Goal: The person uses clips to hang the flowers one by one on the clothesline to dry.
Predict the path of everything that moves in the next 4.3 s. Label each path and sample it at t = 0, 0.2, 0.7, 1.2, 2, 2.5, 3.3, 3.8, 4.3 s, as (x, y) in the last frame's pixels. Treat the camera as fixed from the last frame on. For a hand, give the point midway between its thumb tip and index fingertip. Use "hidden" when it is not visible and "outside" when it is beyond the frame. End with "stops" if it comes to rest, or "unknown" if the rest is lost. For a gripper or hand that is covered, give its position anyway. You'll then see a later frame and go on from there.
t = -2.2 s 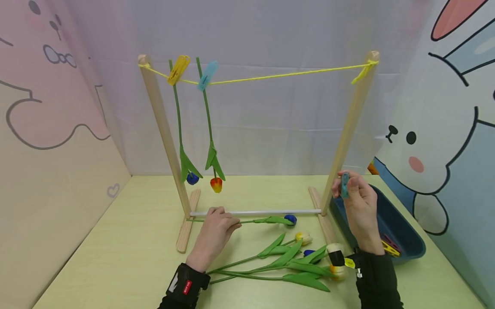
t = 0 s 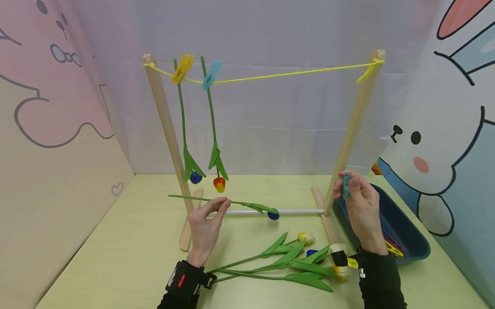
blue tulip: (234, 203) (234, 202) (233, 201) (231, 198) (238, 166) (241, 152) (241, 136) (240, 134) hidden
light blue clothespin: (346, 186) (347, 187) (347, 187) (343, 185) (322, 147) (306, 118) (262, 70) (247, 66) hidden
left hand: (228, 202) (228, 202) (219, 202) (219, 193) (238, 164) (242, 149) (241, 132) (240, 129) unknown
right hand: (344, 177) (344, 178) (344, 178) (343, 176) (324, 140) (304, 111) (264, 56) (249, 49) unknown

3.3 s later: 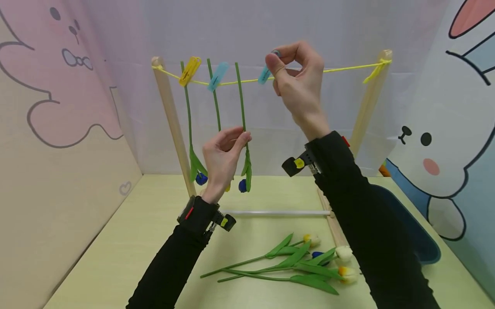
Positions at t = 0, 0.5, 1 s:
light blue clothespin: (267, 71) (253, 67) hidden
right hand: (269, 57) (254, 51) unknown

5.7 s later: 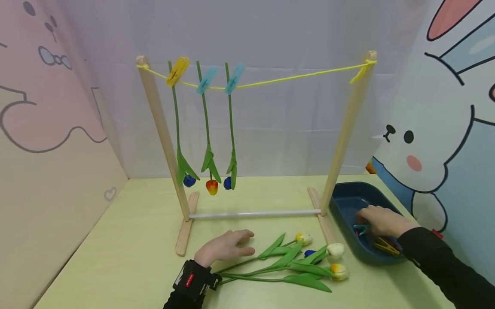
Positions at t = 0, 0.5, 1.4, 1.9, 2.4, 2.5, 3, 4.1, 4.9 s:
yellow and white tulip: (257, 257) (257, 257) (257, 257) (257, 257) (257, 257) (257, 257) (256, 259) (255, 254) (252, 239)
teal clothespin: (360, 229) (366, 218) (334, 191) (337, 190) (350, 189) (353, 189) (355, 190) (360, 191) (359, 191)
left hand: (254, 244) (254, 245) (254, 248) (254, 247) (252, 263) (251, 265) (249, 265) (247, 260) (247, 246)
right hand: (362, 231) (368, 219) (329, 190) (330, 184) (347, 177) (351, 178) (358, 183) stops

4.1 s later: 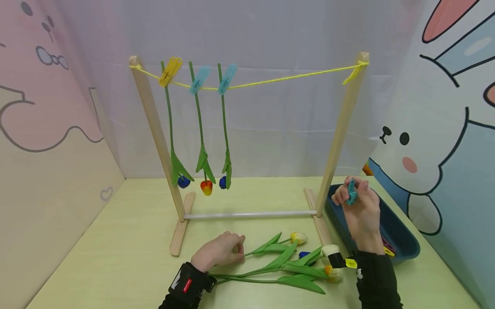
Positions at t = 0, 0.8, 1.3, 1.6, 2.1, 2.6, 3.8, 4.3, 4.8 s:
yellow and white tulip: (249, 254) (247, 239) (245, 230) (246, 224) (242, 214) (237, 207) (232, 200) (229, 197) (226, 196)
left hand: (241, 261) (242, 246) (241, 235) (242, 228) (239, 219) (234, 210) (226, 202) (221, 197) (214, 193)

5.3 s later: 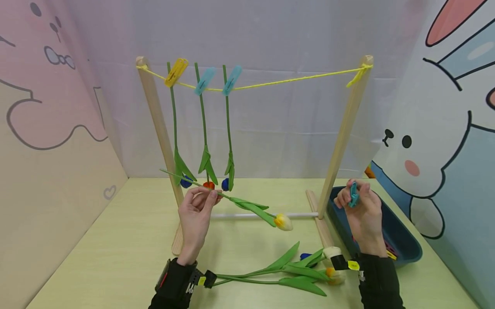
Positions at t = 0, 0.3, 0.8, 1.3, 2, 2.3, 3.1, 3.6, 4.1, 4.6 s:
yellow and white tulip: (225, 197) (224, 197) (227, 196) (236, 182) (248, 160) (250, 156) (253, 140) stops
teal clothespin: (354, 195) (354, 195) (351, 192) (337, 180) (319, 148) (314, 135) (282, 84) (264, 77) (257, 80) (253, 82)
left hand: (213, 193) (211, 192) (221, 191) (230, 181) (248, 156) (246, 153) (255, 133) (254, 129) stops
right hand: (355, 186) (354, 186) (351, 182) (338, 171) (321, 141) (316, 126) (287, 68) (268, 57) (261, 60) (257, 63)

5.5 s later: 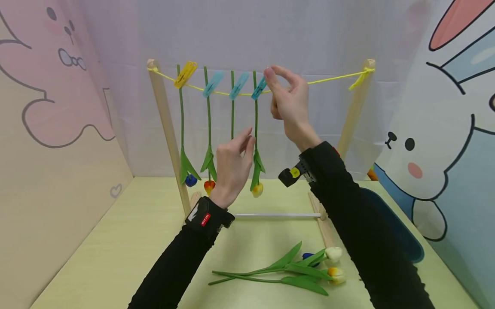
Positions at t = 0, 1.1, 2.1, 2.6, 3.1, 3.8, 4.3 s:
red clothespin: hidden (357, 241) hidden hidden hidden (360, 232) (367, 230)
left hand: (255, 134) (255, 241) stops
right hand: (266, 71) (357, 201) (354, 240) unknown

